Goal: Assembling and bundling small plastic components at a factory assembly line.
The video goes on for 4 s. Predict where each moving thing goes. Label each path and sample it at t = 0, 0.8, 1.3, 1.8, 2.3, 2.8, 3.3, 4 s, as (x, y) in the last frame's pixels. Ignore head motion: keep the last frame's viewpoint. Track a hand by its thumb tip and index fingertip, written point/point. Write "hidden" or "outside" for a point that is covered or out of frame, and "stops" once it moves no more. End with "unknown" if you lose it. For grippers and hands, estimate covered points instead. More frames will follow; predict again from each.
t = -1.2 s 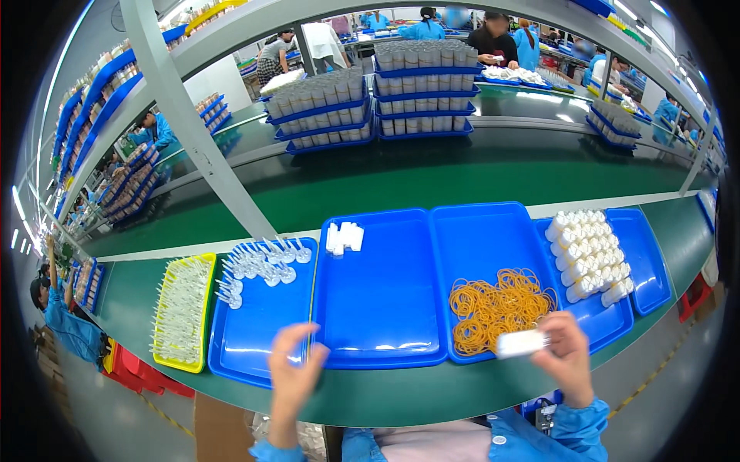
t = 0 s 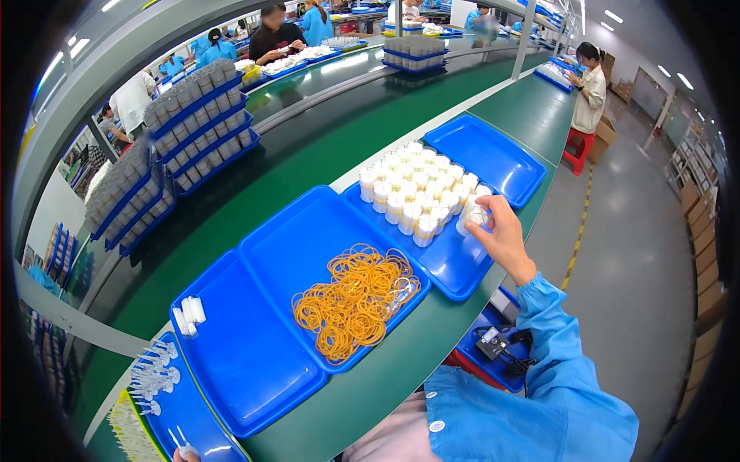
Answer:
white pronged plastic base: (186, 449) (189, 451) outside outside outside outside (292, 457) (307, 457)
small white tube: hidden hidden hidden (250, 345) (230, 358) (223, 382) (266, 414) (296, 445)
small white tube: hidden hidden hidden (244, 371) (258, 385) stops
small white tube: hidden hidden hidden (194, 343) (217, 325) stops
small white tube: hidden hidden (192, 321) (199, 350) stops
left hand: (185, 452)/(187, 450) (193, 459)/(183, 453) outside outside outside outside outside/(285, 457) (310, 458)/(294, 459)
right hand: (471, 227)/(480, 202) (364, 280)/(352, 253) (191, 312)/(177, 303) (224, 332)/(206, 335) (236, 363)/(222, 356) (221, 371)/(223, 373) (258, 399)/(255, 404) (283, 442)/(278, 441)

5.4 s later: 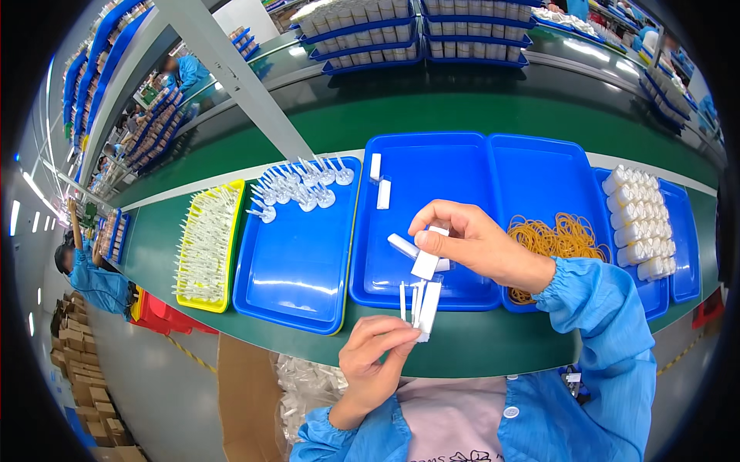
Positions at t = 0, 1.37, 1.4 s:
white pronged plastic base: (416, 327) (384, 311) (384, 312)
small white tube: (429, 307) (398, 291) (400, 293)
small white tube: (428, 255) (394, 283) (395, 286)
left hand: (416, 337)/(416, 328) (383, 318)/(378, 304) (382, 317)/(377, 303)
right hand: (416, 239)/(415, 240) (440, 262)/(439, 248) (443, 263)/(442, 250)

